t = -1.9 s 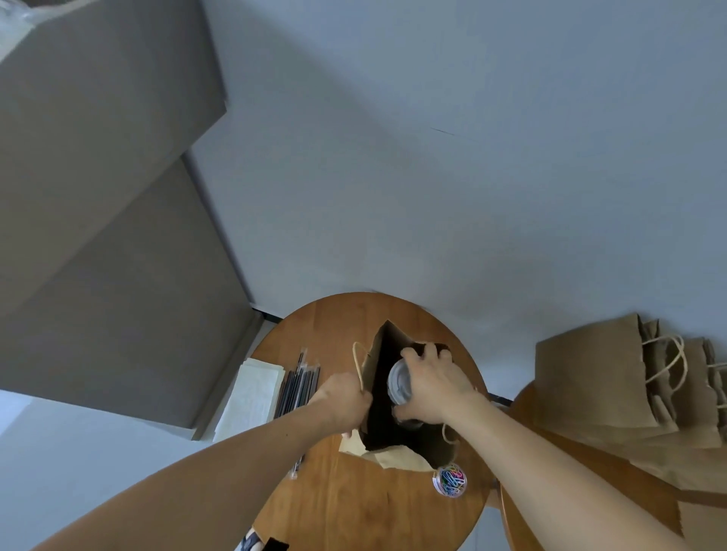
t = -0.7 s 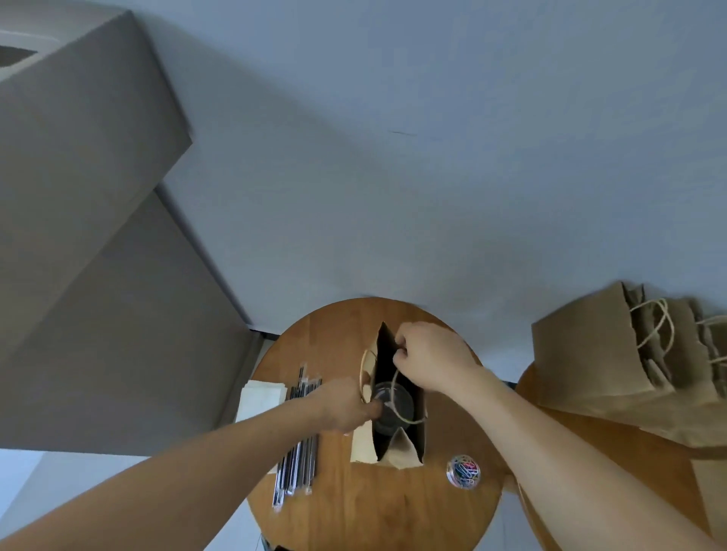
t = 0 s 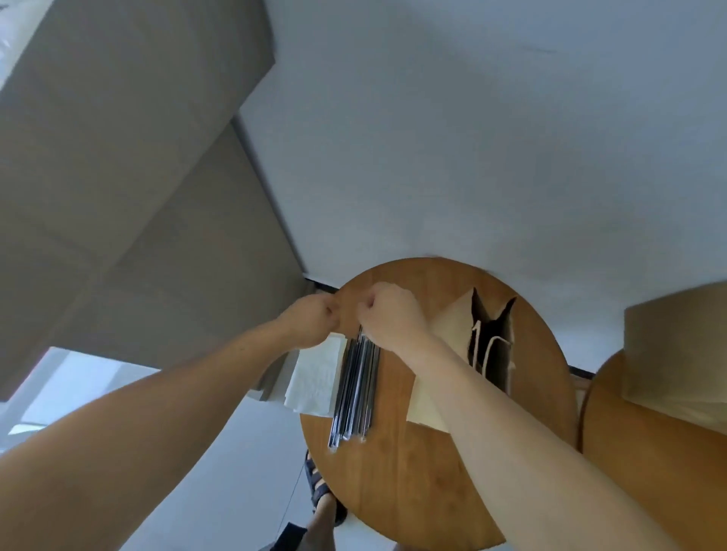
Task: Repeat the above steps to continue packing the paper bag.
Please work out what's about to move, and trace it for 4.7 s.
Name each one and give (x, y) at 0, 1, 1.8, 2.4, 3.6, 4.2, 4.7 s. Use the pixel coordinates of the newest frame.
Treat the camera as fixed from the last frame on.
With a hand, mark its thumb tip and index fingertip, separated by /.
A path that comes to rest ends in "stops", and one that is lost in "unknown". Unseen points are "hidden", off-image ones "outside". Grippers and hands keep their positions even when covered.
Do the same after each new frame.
white paper napkin: (317, 375) (310, 367) (323, 355) (309, 360) (362, 308) (455, 258) (558, 249)
wrapped black straw: hidden hidden hidden (343, 386) (361, 310) (445, 253) (551, 241)
left hand: (337, 315)/(336, 327) (291, 352)/(298, 346) (322, 346)/(322, 351) (303, 350)/(303, 358) (367, 294)/(371, 294) (455, 240)/(457, 235) (474, 267)/(464, 239)
right hand: (369, 304)/(365, 320) (336, 366)/(338, 381) (339, 340)/(341, 340) (347, 392)/(352, 407) (358, 309)/(362, 318) (443, 254)/(448, 242) (532, 244)/(542, 244)

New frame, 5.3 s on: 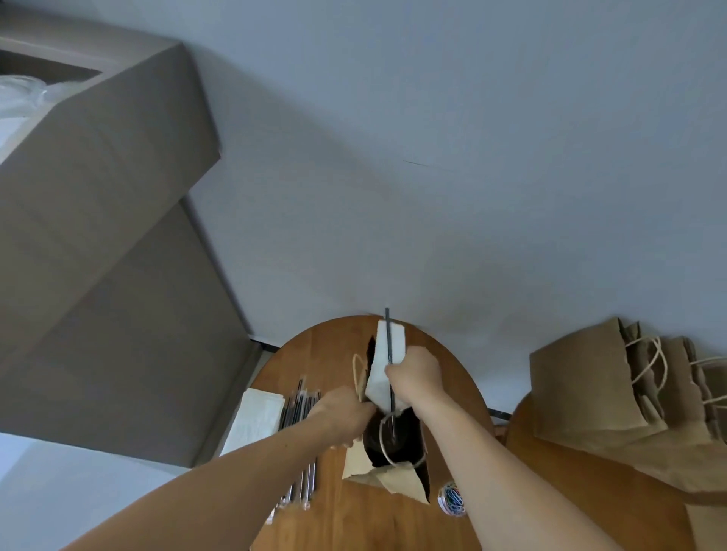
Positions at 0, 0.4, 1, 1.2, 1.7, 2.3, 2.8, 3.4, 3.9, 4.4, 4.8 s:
brown paper bag: (389, 437) (392, 427) (394, 419) (394, 419) (385, 419) (389, 415) (405, 403) (407, 400) (413, 400) stops
white paper napkin: (387, 364) (377, 383) (380, 430) (382, 428) (391, 420) hidden hidden hidden hidden hidden hidden
wrapped black straw: (391, 369) (373, 394) (379, 427) (379, 428) (385, 422) hidden hidden hidden hidden hidden hidden
left hand: (368, 405)/(360, 426) (358, 404)/(358, 427) (349, 415)/(343, 432) (351, 415)/(346, 429) (375, 424)/(374, 402) (390, 414)/(383, 426) (390, 379)/(390, 385) (395, 369)/(396, 376) (390, 371)/(387, 382) stops
right hand: (394, 365)/(393, 366) (383, 405)/(379, 409) (378, 417)/(382, 414) (380, 400)/(381, 394) (431, 374)/(430, 386) (412, 393)/(409, 370) (436, 379)/(441, 381) (459, 363)/(464, 345) (467, 489)/(466, 502) (463, 491)/(461, 498) (464, 489)/(465, 492)

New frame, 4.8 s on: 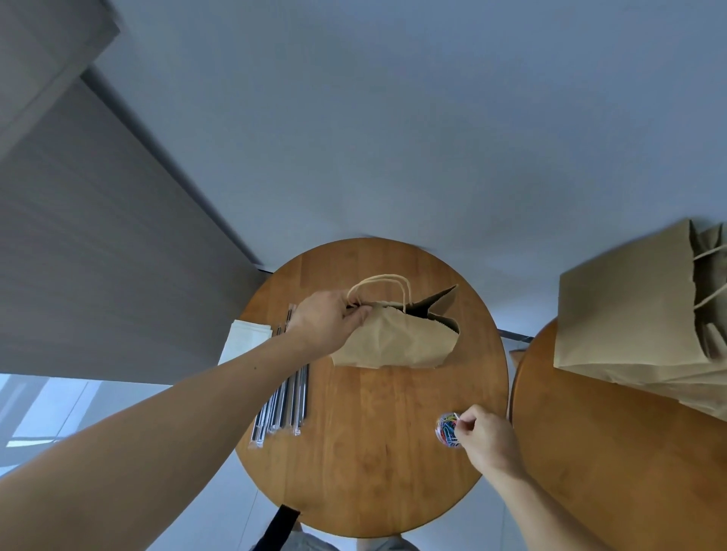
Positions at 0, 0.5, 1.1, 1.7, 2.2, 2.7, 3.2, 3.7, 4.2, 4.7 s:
brown paper bag: (398, 334) (389, 335) (383, 336) (380, 336) (381, 334) (382, 335) (386, 336) (391, 339) (345, 305) outside
small paper clip: (458, 419) (409, 351) (383, 298) (375, 300) (372, 302) (375, 308) (379, 314) (385, 314) (325, 250) hidden
left hand: (367, 303)/(362, 308) (366, 306)/(361, 319) (364, 307)/(363, 302) (365, 299)/(372, 301) (365, 301)/(372, 302) (365, 303)/(365, 312) (342, 325)/(346, 311) (329, 323)/(322, 335) (251, 293)/(265, 291) outside
right hand: (460, 423)/(461, 426) (406, 358)/(409, 359) (374, 306)/(383, 305) (375, 292)/(371, 290) (375, 295)/(377, 296) (374, 300)/(382, 296) (408, 312)/(424, 271) (440, 325)/(443, 321) (410, 254)/(414, 264) outside

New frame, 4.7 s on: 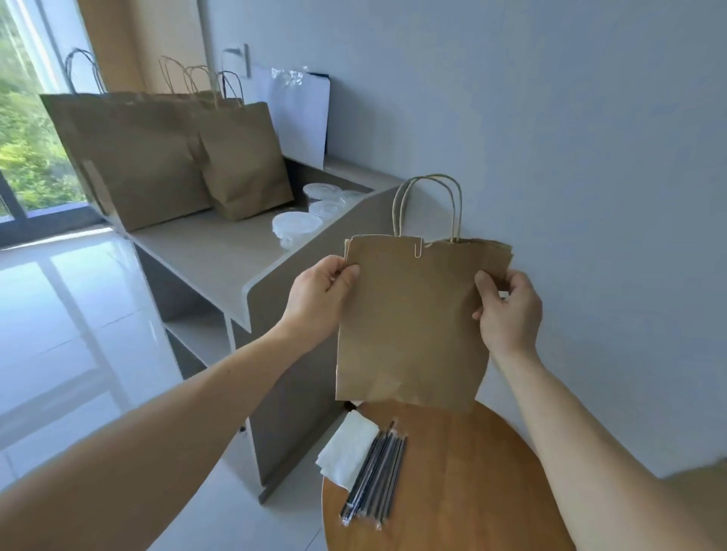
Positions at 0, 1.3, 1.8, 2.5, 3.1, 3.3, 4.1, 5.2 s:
brown paper bag: (417, 323) (129, 155) (119, 166) (140, 164) (134, 162) (134, 162) hidden hidden
small paper clip: (418, 248) (82, 69) (86, 104) (107, 101) (112, 103) (114, 104) hidden hidden
left hand: (352, 269)/(350, 287) (27, 100)/(38, 125) (58, 135)/(54, 154) (100, 139)/(76, 148) (154, 164)/(150, 122) (227, 173)/(222, 141) (546, 351)/(552, 319) outside
right hand: (482, 272)/(485, 280) (181, 100)/(178, 107) (175, 118)/(168, 119) (189, 108)/(180, 105) (201, 148)/(217, 135) (258, 170)/(277, 156) (583, 392)/(615, 387) outside

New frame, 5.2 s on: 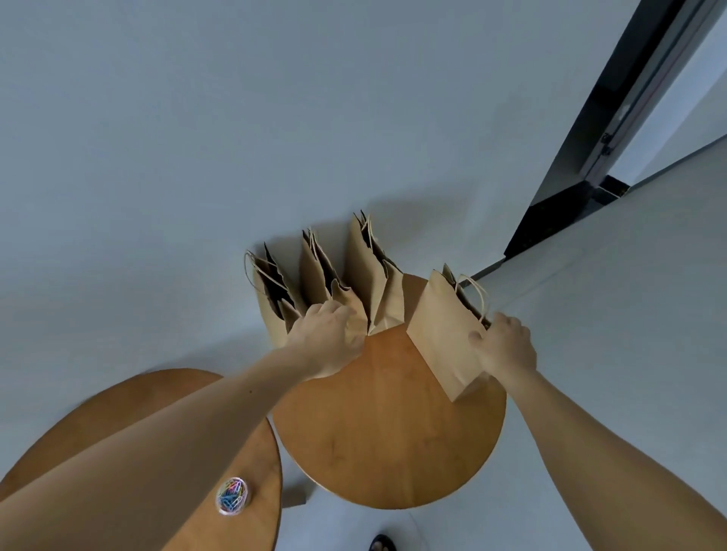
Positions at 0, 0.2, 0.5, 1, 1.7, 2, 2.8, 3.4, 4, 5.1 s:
brown paper bag: (450, 335) (449, 333) (433, 380) (108, 537) outside outside outside outside outside outside
left hand: (362, 334)/(355, 308) (360, 334)/(351, 311) (325, 346)/(314, 320) (49, 477)/(54, 423) outside outside/(3, 528) outside/(40, 546) (43, 535)/(50, 539) outside outside
right hand: (475, 330)/(494, 324) (484, 333)/(487, 344) (451, 351)/(456, 363) (224, 419)/(222, 443) outside outside/(50, 532) (20, 550)/(79, 536) (68, 524)/(68, 514) (105, 461)/(118, 445) outside

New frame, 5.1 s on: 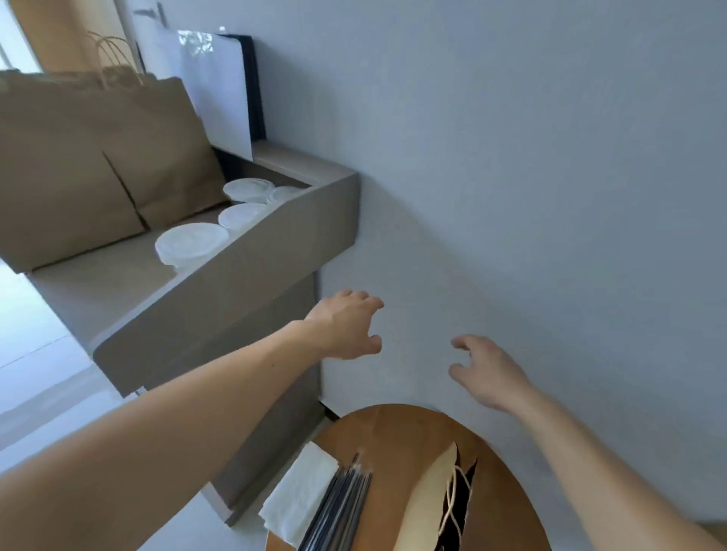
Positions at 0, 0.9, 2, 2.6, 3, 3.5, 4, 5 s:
brown paper bag: (437, 506) (437, 506) (437, 506) (437, 506) (437, 506) (432, 531) (440, 524) (447, 513)
clear lidded plastic cup: (248, 191) (228, 190) (245, 132) (476, 308) (490, 413) (475, 426) (493, 455) hidden
left hand: (381, 335)/(380, 297) (157, 196)/(162, 170) (193, 162)/(196, 137) (405, 290)/(407, 256) (419, 449)/(426, 413) (445, 534)/(428, 499) (408, 496)/(405, 512) (402, 505)/(403, 519)
right hand: (450, 365)/(453, 339) (214, 193)/(235, 178) (223, 121)/(251, 82) (461, 292)/(496, 251) (480, 401)/(510, 367) (464, 416)/(495, 388) (481, 453)/(506, 411) (414, 536)/(421, 501)

